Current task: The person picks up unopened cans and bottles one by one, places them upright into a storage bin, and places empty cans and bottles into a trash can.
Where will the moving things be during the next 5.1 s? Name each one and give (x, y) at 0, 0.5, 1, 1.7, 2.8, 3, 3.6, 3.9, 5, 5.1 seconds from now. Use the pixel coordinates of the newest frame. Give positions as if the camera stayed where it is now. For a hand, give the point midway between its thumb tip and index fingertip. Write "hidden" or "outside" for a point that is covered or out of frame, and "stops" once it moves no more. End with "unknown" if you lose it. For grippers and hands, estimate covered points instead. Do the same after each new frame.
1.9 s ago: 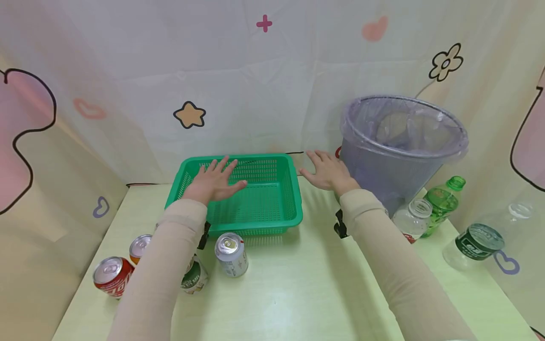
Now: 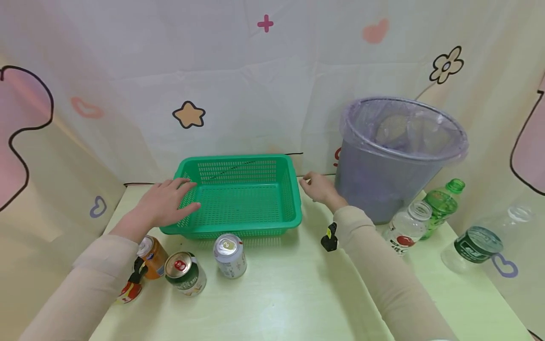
red soda can: (130, 293) (130, 293) (130, 293) (130, 293) (130, 293) (130, 293) (127, 276) stops
left hand: (204, 192) (192, 201) (180, 210) (165, 226) (145, 251) (146, 253) (143, 262) (140, 266) stops

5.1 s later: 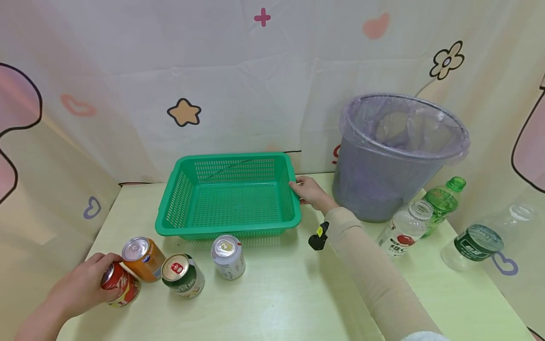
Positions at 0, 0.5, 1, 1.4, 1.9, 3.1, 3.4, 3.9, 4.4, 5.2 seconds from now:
red soda can: (120, 284) (120, 284) (117, 284) (114, 282) (105, 272) (106, 232) (111, 221) (127, 210) (142, 201) (167, 200)
left hand: (135, 271) (135, 271) (132, 272) (128, 270) (120, 260) (123, 221) (127, 210) (143, 202) (157, 194) (181, 192)

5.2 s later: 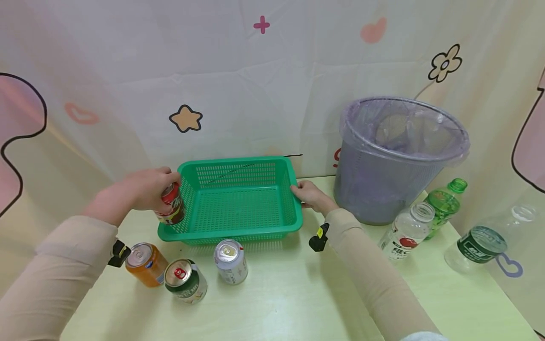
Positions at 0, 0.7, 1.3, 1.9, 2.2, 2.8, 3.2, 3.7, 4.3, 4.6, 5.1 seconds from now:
red soda can: (169, 205) (185, 210) (194, 208) (193, 207) (195, 207) (199, 210) (199, 207) (201, 201) (203, 194) stops
left hand: (183, 197) (198, 204) (205, 202) (204, 199) (206, 199) (210, 200) (210, 198) (212, 192) (213, 182) stops

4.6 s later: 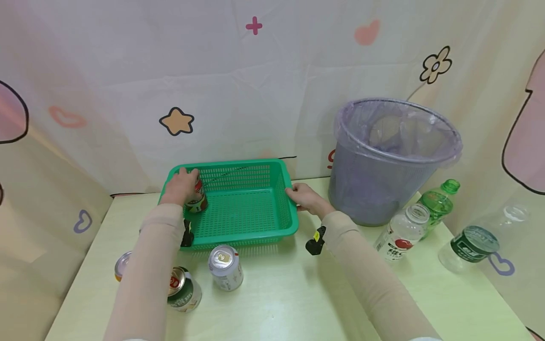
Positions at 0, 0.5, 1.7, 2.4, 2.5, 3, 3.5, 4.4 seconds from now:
left hand: (206, 186) (206, 183) (208, 180) (208, 178) (208, 178) (207, 177) (210, 174) (216, 182)

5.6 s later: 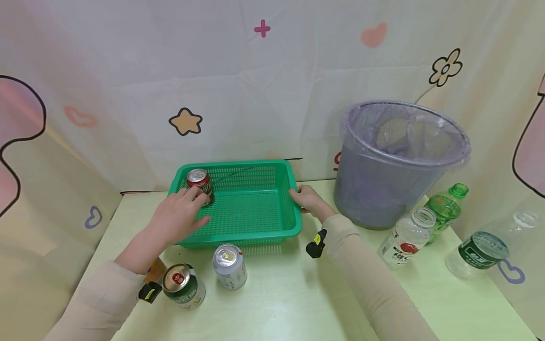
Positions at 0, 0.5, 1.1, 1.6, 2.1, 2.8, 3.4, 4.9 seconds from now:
left hand: (214, 208) (207, 219) (192, 231) (182, 237) (173, 242) (167, 249) (167, 252) (166, 256)

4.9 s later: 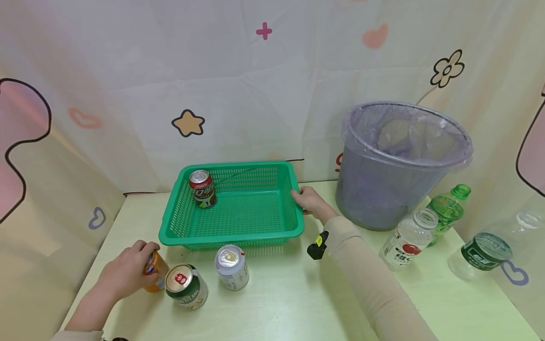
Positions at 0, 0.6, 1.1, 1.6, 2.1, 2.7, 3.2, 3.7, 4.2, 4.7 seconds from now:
orange soda can: (154, 272) (154, 272) (154, 271) (153, 272) (146, 270) (137, 265) (132, 256) (130, 247) (136, 237) (144, 228)
left hand: (168, 257) (168, 258) (168, 259) (167, 260) (160, 257) (153, 251) (149, 243) (147, 235) (152, 226) (161, 217)

